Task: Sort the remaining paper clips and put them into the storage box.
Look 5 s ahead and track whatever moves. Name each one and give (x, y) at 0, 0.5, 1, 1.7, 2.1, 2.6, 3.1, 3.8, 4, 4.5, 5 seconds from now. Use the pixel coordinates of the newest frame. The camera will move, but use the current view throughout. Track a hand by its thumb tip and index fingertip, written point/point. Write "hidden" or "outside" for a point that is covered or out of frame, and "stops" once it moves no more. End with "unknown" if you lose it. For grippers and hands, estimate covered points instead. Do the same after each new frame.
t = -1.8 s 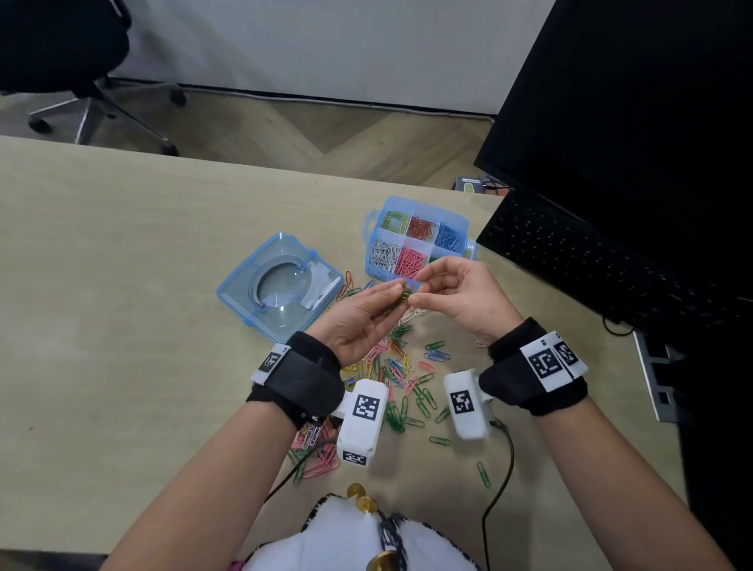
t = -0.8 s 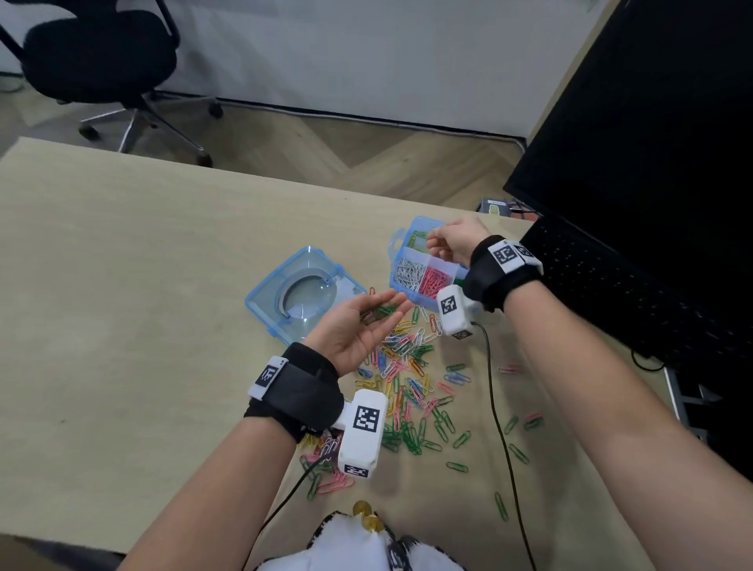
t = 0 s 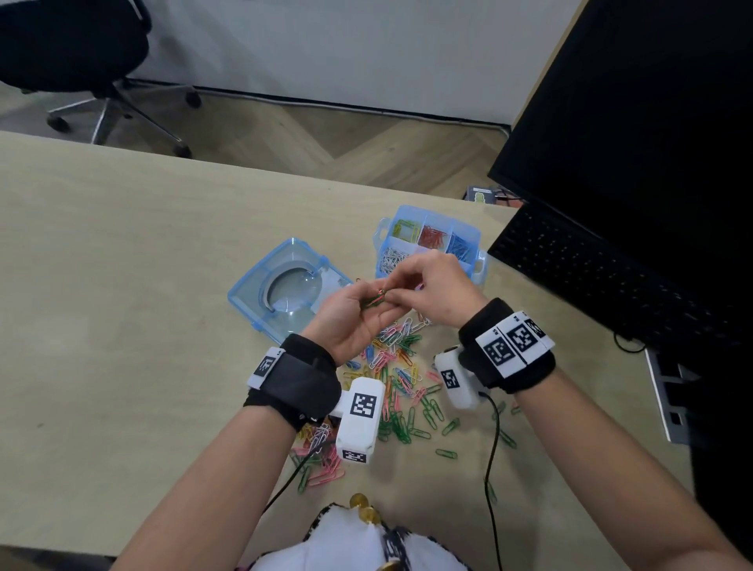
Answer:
bunch of green paper clips: (375, 301) (382, 295) (385, 298) (398, 311) (461, 279) hidden hidden hidden hidden hidden hidden
small bunch of mixed-colour paper clips: hidden hidden hidden hidden hidden hidden hidden hidden hidden (402, 361) (419, 367)
left hand: (380, 293)/(408, 284) (382, 286)/(401, 281) (380, 293)/(409, 286) (386, 304)/(410, 303) (388, 301)/(404, 300) (418, 275)/(424, 258) (400, 331)/(395, 301) (419, 406)/(412, 370) (417, 436)/(413, 379) (406, 360)/(406, 367) (416, 342)/(442, 361)
right hand: (388, 295)/(385, 287) (394, 297)/(394, 293) (401, 295)/(388, 287) (408, 316)/(403, 308) (458, 284)/(459, 277) (463, 340)/(461, 333) (513, 423)/(528, 400) (502, 435)/(524, 407) (503, 438)/(525, 409) (501, 438)/(524, 407) (481, 388)/(476, 373)

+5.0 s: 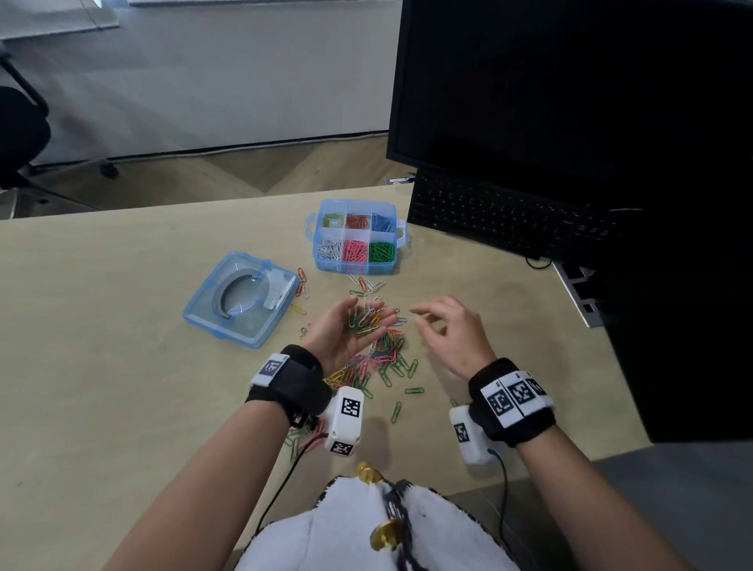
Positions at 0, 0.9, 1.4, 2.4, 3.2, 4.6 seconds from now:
small bunch of mixed-colour paper clips: (366, 319) (372, 323) (355, 326) (312, 301) hidden (306, 288)
left hand: (358, 299)/(382, 307) (370, 300)/(394, 308) (360, 312)/(378, 313) (319, 289)/(324, 285) (340, 281)/(341, 285) (301, 286)/(320, 270)
right hand: (416, 316)/(411, 307) (409, 272)/(402, 273) (350, 294)/(355, 294) (313, 267)/(317, 282) (351, 287)/(345, 276) (317, 239)/(312, 236)

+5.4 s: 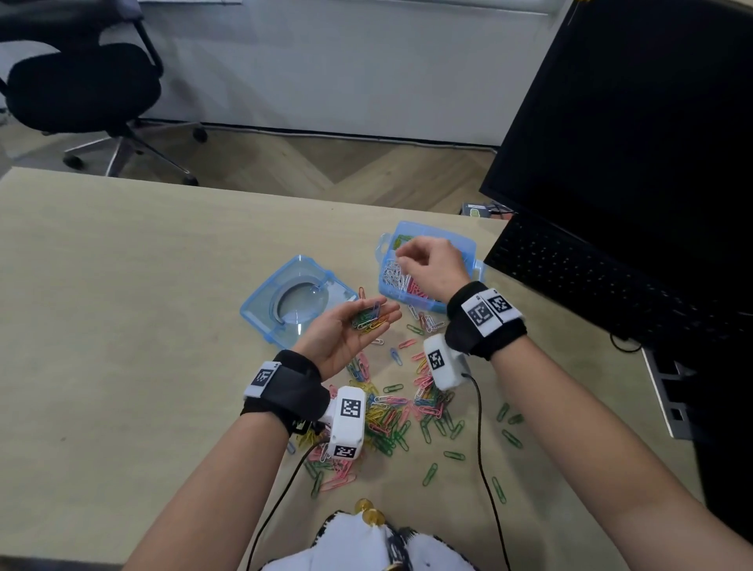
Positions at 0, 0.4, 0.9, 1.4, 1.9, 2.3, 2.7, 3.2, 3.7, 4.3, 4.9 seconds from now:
small bunch of mixed-colour paper clips: (368, 319) (375, 319) (380, 323) (388, 315) (381, 311) (384, 309) (383, 312) (380, 314) (367, 318) (386, 312) (369, 316)
few green paper clips: hidden hidden hidden hidden hidden hidden hidden (418, 292) (473, 285) hidden hidden
left hand: (367, 302)/(388, 303) (373, 309)/(395, 300) (381, 315)/(404, 308) (389, 299)/(410, 298) (373, 298)/(402, 295) (369, 284)/(407, 295) (376, 291)/(406, 299) (371, 294)/(401, 302) (358, 299)/(385, 302) (379, 311)/(399, 295) (369, 310)/(391, 297)
right hand: (399, 259)/(395, 256) (382, 307)/(378, 297) (437, 268)/(440, 269) (394, 298)/(389, 292) (413, 284)/(415, 277) (382, 316)/(388, 301) (391, 299)/(396, 296) (429, 260)/(403, 281) (469, 266)/(462, 272) (402, 300)/(397, 294) (403, 270)/(403, 273)

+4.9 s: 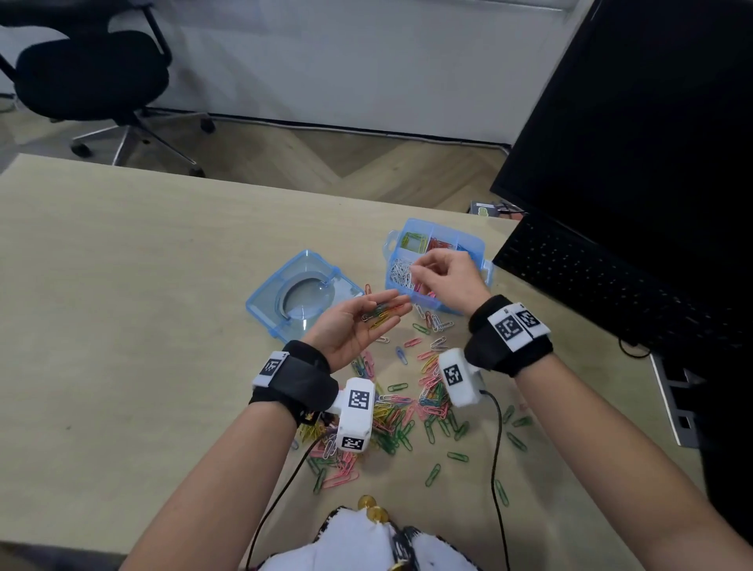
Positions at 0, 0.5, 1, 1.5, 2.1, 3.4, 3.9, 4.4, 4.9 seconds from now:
small bunch of mixed-colour paper clips: (376, 314) (384, 313) (383, 323) (383, 319) (381, 302) (388, 315) (380, 304) (374, 293) (399, 313)
left hand: (377, 308)/(399, 296) (379, 304)/(398, 298) (381, 315)/(402, 306) (380, 313)/(402, 302) (374, 294)/(394, 286) (388, 307)/(408, 304) (383, 301)/(387, 294) (368, 281)/(395, 278) (400, 311)/(417, 303)
right hand: (412, 269)/(412, 272) (397, 307)/(394, 301) (450, 286)/(444, 285) (479, 267)/(475, 263) (393, 294)/(392, 288) (409, 304)/(404, 302) (414, 308)/(410, 304) (404, 230)/(402, 228) (415, 304)/(410, 300)

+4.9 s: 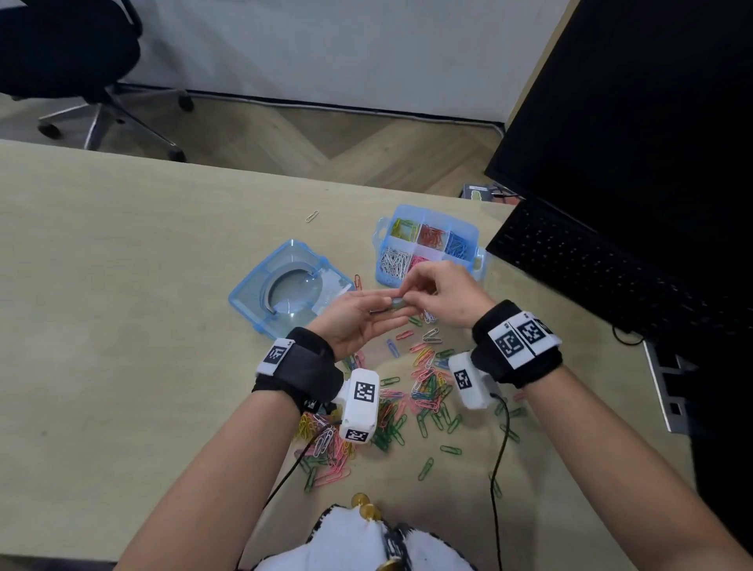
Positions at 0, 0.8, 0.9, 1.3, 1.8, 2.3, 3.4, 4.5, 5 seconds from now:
left hand: (391, 304)/(408, 296) (395, 299)/(416, 290) (390, 298)/(414, 287) (399, 298)/(417, 293) (321, 240)/(338, 240) (312, 217)/(303, 224) (384, 246)/(394, 240) (370, 457)/(386, 362) (389, 410)/(395, 390)
right hand: (406, 296)/(401, 293) (424, 291)/(425, 293) (446, 273)/(446, 276) (403, 298)/(396, 287) (461, 247)/(461, 242) (476, 301)/(481, 296) (477, 339)/(485, 331) (411, 430)/(409, 379) (412, 391)/(411, 389)

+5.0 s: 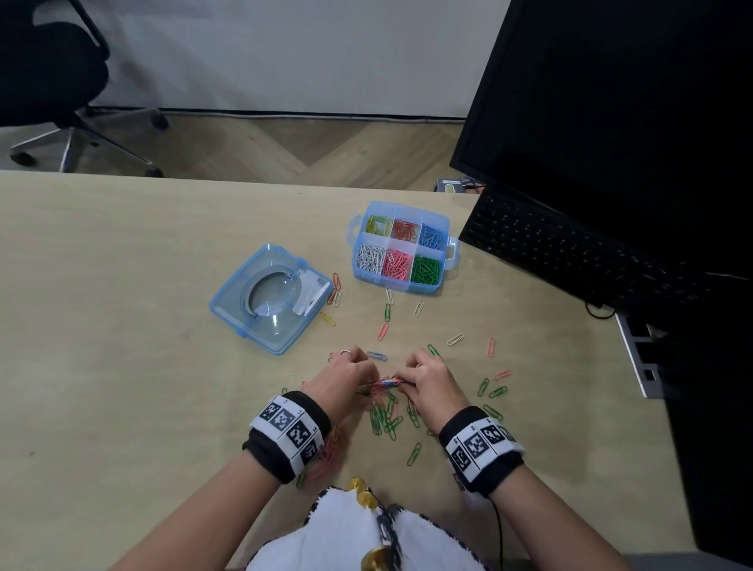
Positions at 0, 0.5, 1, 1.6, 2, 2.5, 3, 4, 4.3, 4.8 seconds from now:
large bunch of mixed-colour paper clips: (384, 384) (386, 346) (383, 332) (372, 321) (373, 322) (363, 321) (352, 318) stops
pink paper clip: hidden hidden hidden (402, 295) (419, 292) (417, 290) (376, 241) (397, 249) (400, 255) (393, 259)
left hand: (375, 401)/(379, 381) (386, 354)/(377, 355) (381, 298)/(407, 320) (370, 300)/(404, 303) (373, 301)/(406, 302) (362, 301)/(394, 304) (348, 300)/(378, 299) stops
right hand: (395, 381)/(395, 378) (407, 358)/(410, 346) (382, 333)/(370, 311) (406, 301)/(403, 295) (422, 293)/(414, 285) (420, 291)/(421, 285) (378, 242)/(382, 236) (399, 242)/(401, 250) (409, 251)/(404, 253) (396, 254)/(397, 256)

